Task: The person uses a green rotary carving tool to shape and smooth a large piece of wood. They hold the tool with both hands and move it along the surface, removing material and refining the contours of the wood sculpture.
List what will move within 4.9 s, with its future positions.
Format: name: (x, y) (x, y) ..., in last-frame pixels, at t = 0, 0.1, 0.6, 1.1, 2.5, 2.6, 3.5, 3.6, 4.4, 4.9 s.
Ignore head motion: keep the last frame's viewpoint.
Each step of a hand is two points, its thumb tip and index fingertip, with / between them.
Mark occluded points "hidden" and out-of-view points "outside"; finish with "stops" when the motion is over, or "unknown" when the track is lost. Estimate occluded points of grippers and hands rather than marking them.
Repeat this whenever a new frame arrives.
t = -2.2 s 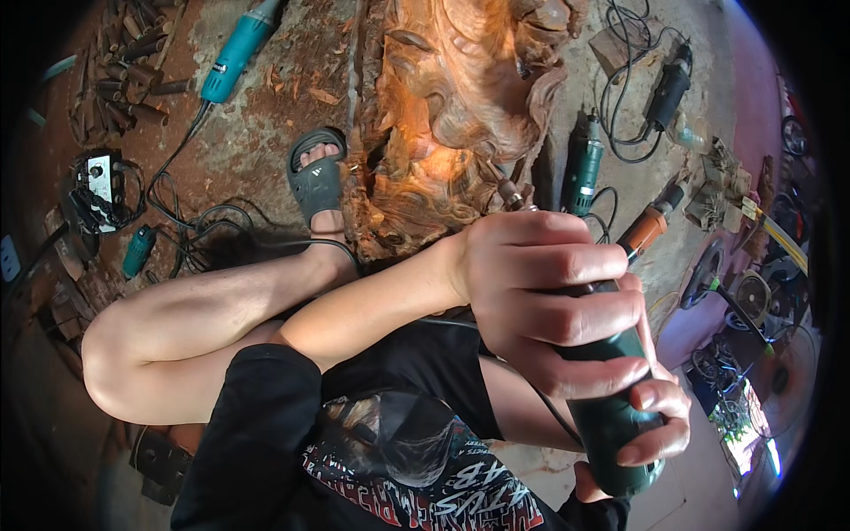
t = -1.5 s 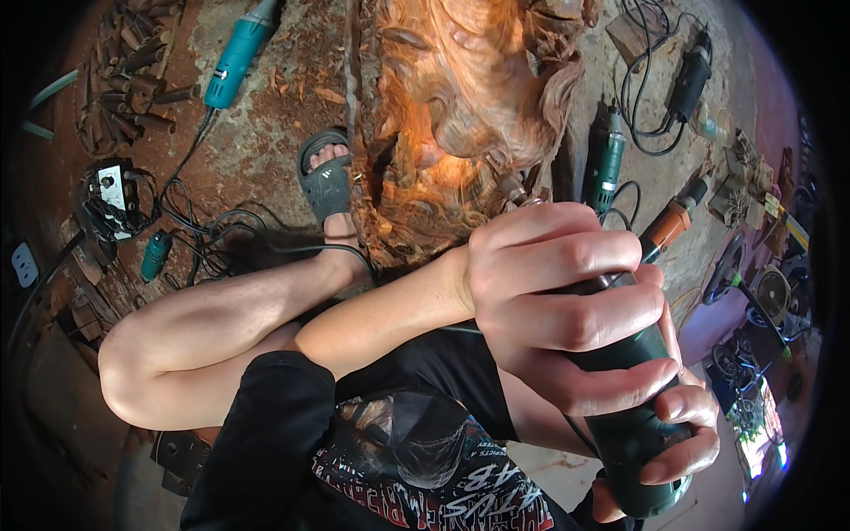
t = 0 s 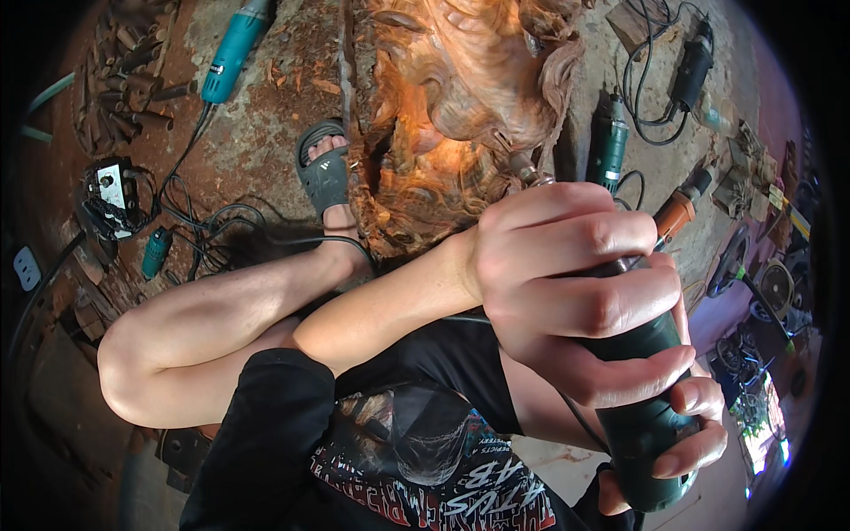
green rotary carving tool: (627, 345) (629, 343) (608, 355) (616, 328) (613, 339) (614, 337) stops
left hand: (656, 313)/(674, 354) (653, 313)/(673, 350) (645, 322)/(661, 367) (641, 286)/(666, 338) (645, 297)/(667, 348) (646, 298)/(666, 345) (646, 294)/(665, 342) (642, 286)/(661, 333) (646, 299)/(668, 344) (655, 293)/(672, 334)
right hand: (593, 498)/(654, 473) (599, 506)/(663, 465) (571, 502)/(644, 466) (596, 493)/(638, 454) (571, 492)/(651, 467) (575, 494)/(653, 467) (571, 502)/(659, 461) (575, 487)/(658, 447) (548, 489)/(644, 461) (585, 486)/(643, 457)

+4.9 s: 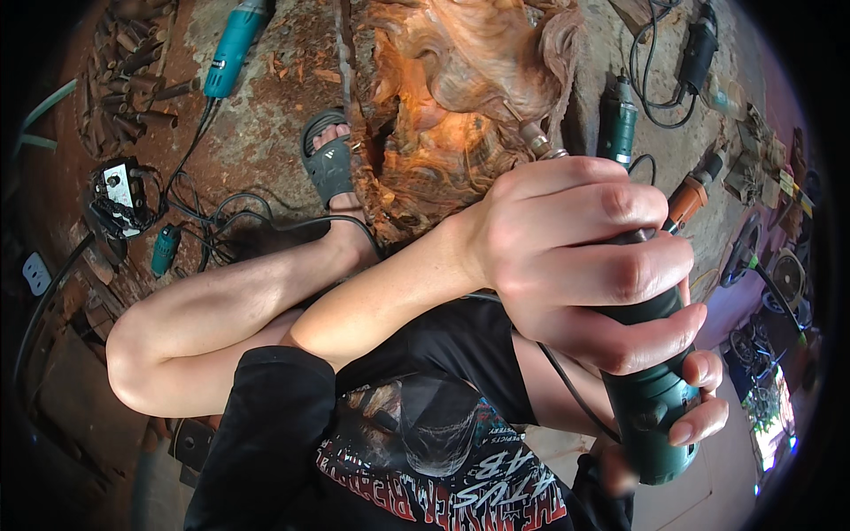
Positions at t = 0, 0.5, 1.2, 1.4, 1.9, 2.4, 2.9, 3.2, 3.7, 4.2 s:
green rotary carving tool: (631, 313) (631, 312) (631, 310) (632, 310) (546, 336) (520, 317) (518, 310) stops
left hand: (672, 271)/(693, 314) (664, 273)/(685, 310) (665, 272)/(682, 308) (666, 272)/(683, 310) (587, 313)/(603, 342) (557, 286)/(569, 314) (556, 296)/(559, 302) (557, 292)/(560, 298) (557, 274)/(569, 294) (555, 279)/(567, 300)
right hand: (600, 482)/(661, 451) (577, 476)/(669, 450) (572, 483)/(670, 450) (571, 485)/(671, 447) (564, 422)/(630, 403) (459, 395)/(529, 383) (554, 403)/(615, 382) (502, 393)/(571, 368) (486, 381)/(551, 348) (545, 389)/(604, 350)

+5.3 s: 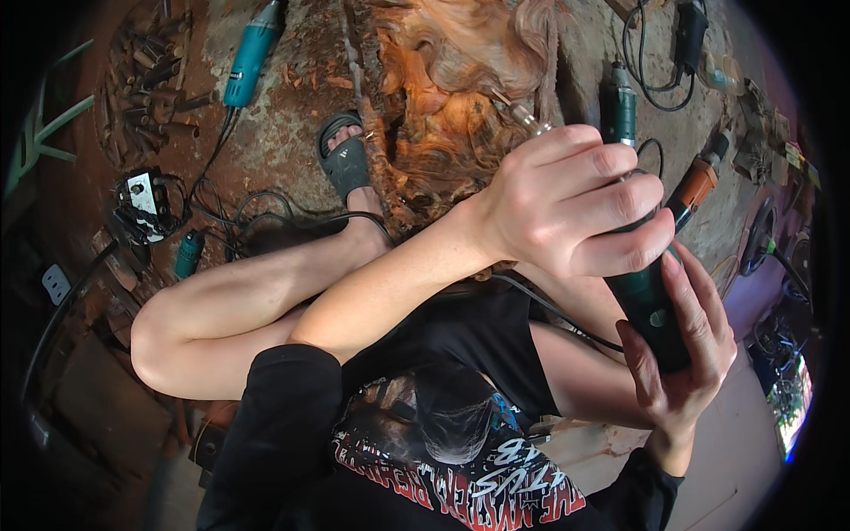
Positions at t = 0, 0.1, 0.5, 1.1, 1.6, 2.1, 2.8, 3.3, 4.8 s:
green rotary carving tool: (620, 246) (620, 240) (619, 251) (618, 240) (617, 237) (618, 231) (609, 228) (604, 226) (607, 234)
left hand: (641, 216)/(665, 221) (638, 211)/(665, 217) (639, 222)/(661, 230) (635, 214)/(659, 217) (632, 210)/(659, 211) (633, 207)/(660, 208) (626, 202)/(654, 198) (621, 194)/(655, 193) (620, 204)/(652, 200)
right hand: (630, 321)/(658, 250) (631, 320)/(657, 248) (630, 325)/(656, 254) (637, 321)/(661, 241) (642, 316)/(662, 235) (639, 317)/(663, 229) (630, 318)/(659, 222) (629, 314)/(658, 219) (633, 325)/(657, 228)

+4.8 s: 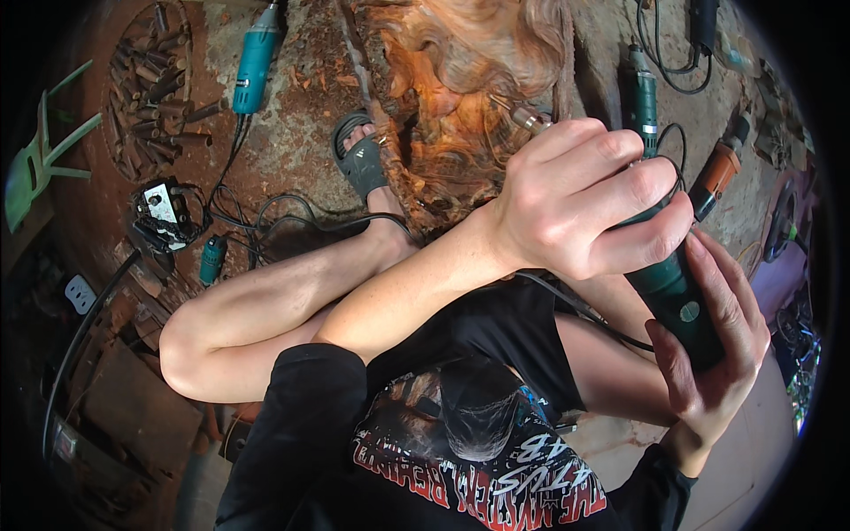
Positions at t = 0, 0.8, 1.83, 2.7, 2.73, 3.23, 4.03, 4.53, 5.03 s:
green rotary carving tool: (634, 240) (634, 243) (631, 233) (637, 236) (637, 234) (634, 231) (632, 217) (625, 224) (628, 224)
left hand: (648, 207)/(681, 206) (648, 218)/(680, 214) (649, 214)/(678, 208) (651, 217)/(678, 213) (650, 216)/(678, 211) (646, 208)/(676, 201) (644, 199)/(674, 190) stops
right hand: (657, 334)/(685, 235) (662, 326)/(682, 242) (656, 323)/(683, 231) (660, 322)/(684, 237) (660, 321)/(684, 234) (660, 319)/(685, 227) (660, 319)/(688, 216) (662, 323)/(686, 221) (671, 327)/(689, 224)

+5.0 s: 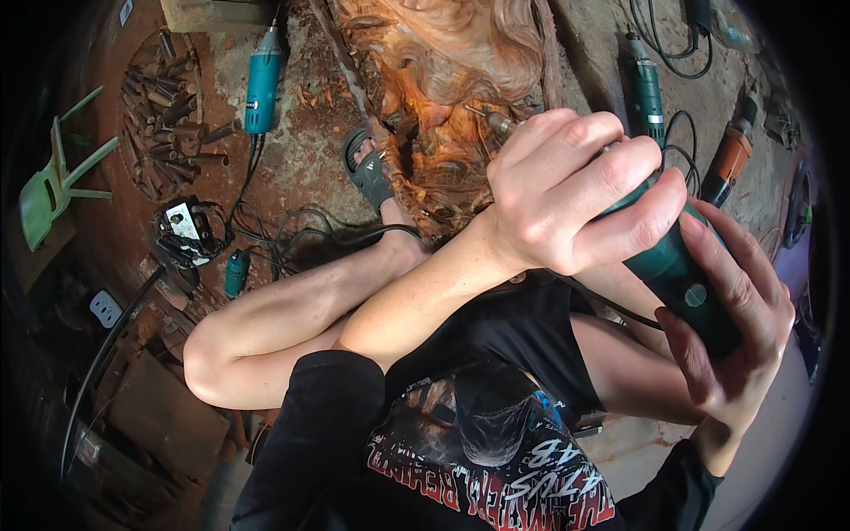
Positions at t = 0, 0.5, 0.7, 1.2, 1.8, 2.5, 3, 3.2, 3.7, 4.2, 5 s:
green rotary carving tool: (624, 219) (632, 215) (632, 217) (630, 214) (632, 226) (623, 243) (619, 226) (616, 231) stops
left hand: (644, 186)/(674, 181) (646, 185)/(663, 181) (647, 183)/(670, 178) (645, 184)/(679, 175) (647, 207)/(677, 197) (641, 219)/(659, 221) (637, 206)/(651, 200) (637, 211)/(651, 203) (632, 215)/(649, 205) (637, 219)/(655, 221) (637, 220)/(655, 220)
right hand: (677, 324)/(687, 214) (676, 320)/(688, 210) (678, 322)/(692, 209) (673, 325)/(690, 212) (664, 334)/(689, 227) (639, 330)/(658, 265) (642, 322)/(665, 238) (639, 324)/(664, 243) (639, 317)/(657, 247) stops

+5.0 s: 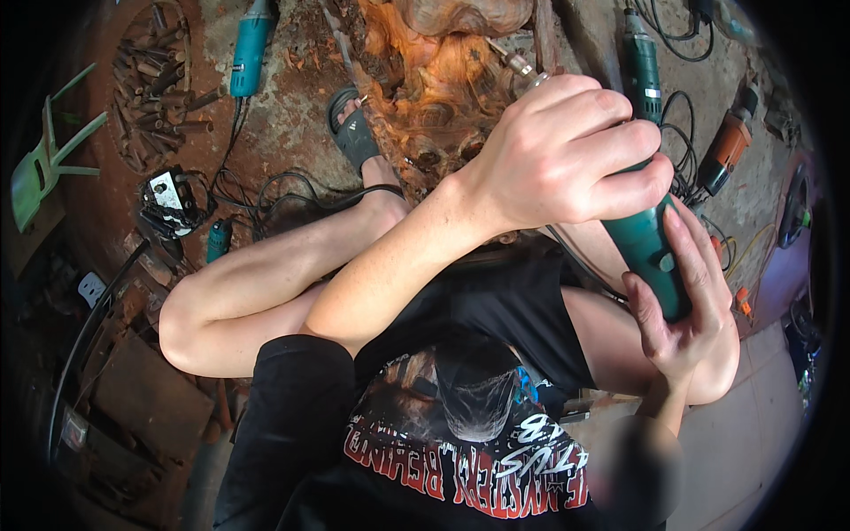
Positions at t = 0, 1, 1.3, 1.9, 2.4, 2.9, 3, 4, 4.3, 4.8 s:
green rotary carving tool: (614, 189) (637, 189) (635, 180) (638, 179) (638, 181) (636, 185) (635, 179) (625, 185) (623, 176) (627, 177)
left hand: (633, 174)/(652, 172) (657, 168)/(683, 163) (652, 160)/(677, 152) (651, 158)/(673, 150) (652, 160)/(675, 157) (654, 161)/(678, 157) (652, 156)/(675, 152) (638, 161)/(668, 153) (640, 151)/(664, 144) (644, 156)/(665, 149)
right hand: (633, 278)/(658, 205) (658, 276)/(675, 209) (664, 273)/(683, 188) (667, 269)/(684, 189) (667, 271)/(685, 194) (666, 270)/(682, 194) (667, 268)/(681, 190) (655, 273)/(667, 199) (657, 266)/(670, 186) (657, 268)/(673, 189)

